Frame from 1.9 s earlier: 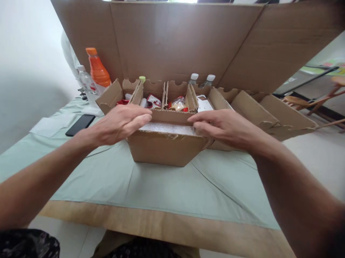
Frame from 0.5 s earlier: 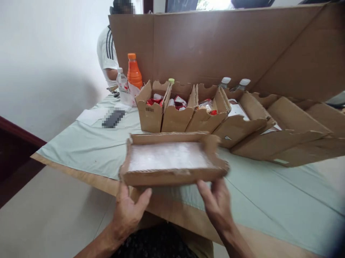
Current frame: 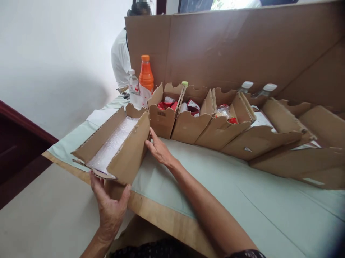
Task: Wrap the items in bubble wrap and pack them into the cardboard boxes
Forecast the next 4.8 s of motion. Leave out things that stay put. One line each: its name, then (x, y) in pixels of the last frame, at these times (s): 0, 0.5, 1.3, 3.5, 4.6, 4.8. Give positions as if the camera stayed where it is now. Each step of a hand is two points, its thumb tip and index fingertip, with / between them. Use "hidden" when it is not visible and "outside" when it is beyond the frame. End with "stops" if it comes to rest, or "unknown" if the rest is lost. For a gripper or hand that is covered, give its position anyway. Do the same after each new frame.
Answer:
cardboard box with white contents: (114, 145) (111, 139) (138, 106) (138, 112) stops
cardboard box with red and pink snack packets: (329, 136) (329, 136) (329, 136) (329, 136) outside outside
left hand: (130, 183)/(97, 168) (125, 168)/(91, 155) (144, 138)/(136, 126) (146, 141)/(140, 130) (185, 176)/(181, 169) (189, 179)/(184, 169)
right hand: (144, 140)/(148, 126) (144, 149)/(144, 135) (145, 151)/(145, 143) outside outside (281, 184)/(309, 202)

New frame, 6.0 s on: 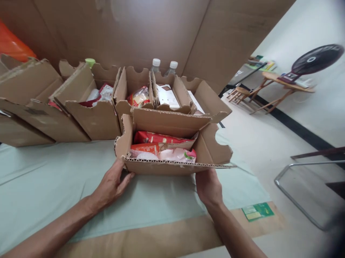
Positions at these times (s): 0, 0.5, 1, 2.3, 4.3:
cardboard box with red and pink snack packets: (171, 145) (174, 146) (176, 148) (255, 209) (249, 167)
rolled bubble wrap piece: (144, 156) (144, 156) (158, 166) (179, 254) (137, 164)

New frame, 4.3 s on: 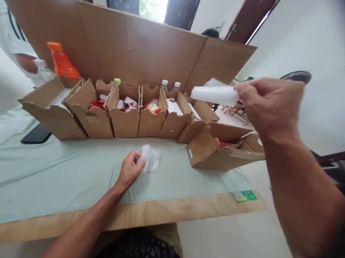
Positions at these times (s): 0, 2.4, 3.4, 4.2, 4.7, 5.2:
rolled bubble wrap piece: (149, 158) (155, 165) (141, 175) (121, 159) (129, 163) (144, 161)
rolled bubble wrap piece: (215, 94) (150, 158) (127, 171) (97, 152) (95, 157) (111, 151)
rolled bubble wrap piece: (120, 105) (120, 105) (120, 105) (117, 78) (97, 142) (105, 144)
rolled bubble wrap piece: (103, 97) (103, 97) (103, 97) (103, 97) (103, 97) (100, 90)
left hand: (145, 160)/(142, 158) (146, 166)/(143, 152) (117, 180)/(129, 144) (93, 155)/(95, 149) (86, 167)/(94, 152) (104, 162)/(101, 143)
right hand: (232, 87)/(225, 93) (153, 112)/(150, 110) (143, 144)/(141, 147) (124, 81)/(126, 78) (91, 122)/(95, 124) unknown

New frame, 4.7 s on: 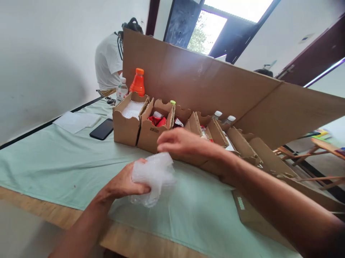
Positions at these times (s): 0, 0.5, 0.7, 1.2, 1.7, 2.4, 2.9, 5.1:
cardboard box with red and pink snack packets: (275, 211) hidden hidden hidden hidden hidden hidden outside
rolled bubble wrap piece: (152, 181) (153, 167) (150, 168) (83, 159) (78, 143) (71, 146) (72, 144) hidden
rolled bubble wrap piece: (153, 178) (157, 171) (154, 171) (77, 157) (75, 141) hidden hidden hidden
rolled bubble wrap piece: (159, 163) (153, 162) (152, 162) (81, 148) (82, 138) hidden hidden hidden
rolled bubble wrap piece: (157, 115) (158, 109) (158, 106) (117, 150) (104, 142) stops
large bubble wrap sheet: (133, 110) (133, 110) (133, 110) (133, 110) (133, 110) (128, 107) (108, 66) hidden
left hand: (149, 189)/(150, 170) (150, 182)/(147, 158) (148, 181)/(151, 168) (90, 159)/(89, 153) (81, 147)/(60, 135) (59, 144)/(35, 136) (47, 143)/(29, 136) unknown

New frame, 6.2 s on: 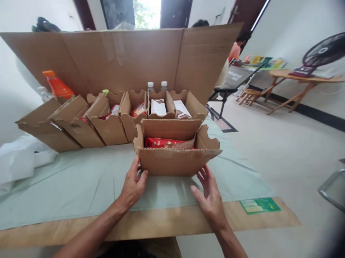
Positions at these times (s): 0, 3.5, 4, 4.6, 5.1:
cardboard box with red and pink snack packets: (175, 149) (163, 144) stops
narrow bubble wrap strip: hidden hidden (27, 175) (133, 172) (147, 177)
left hand: (147, 169)/(144, 153) (14, 164)/(2, 159) (4, 179)/(9, 179) (53, 186)/(63, 183) (63, 189)/(59, 192)
right hand: (193, 182)/(203, 163) (134, 192)/(135, 186) (126, 191)/(126, 182) (137, 174)/(142, 173) (151, 186)/(156, 184)

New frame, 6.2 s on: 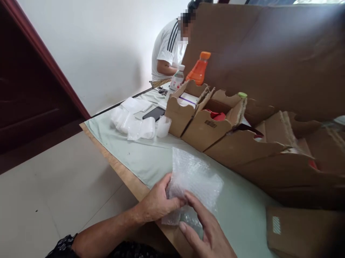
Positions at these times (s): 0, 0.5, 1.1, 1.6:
large bubble wrap sheet: (189, 183) (141, 133) (132, 139) (131, 138)
narrow bubble wrap strip: (199, 188) (151, 126) (144, 130) (148, 130)
left hand: (185, 204)/(184, 185) (131, 134)/(131, 118) (134, 130)/(136, 126) (137, 102)/(140, 100)
right hand: (184, 220)/(181, 191) (213, 202)/(208, 194) (176, 186)/(173, 177) (178, 186)/(174, 180)

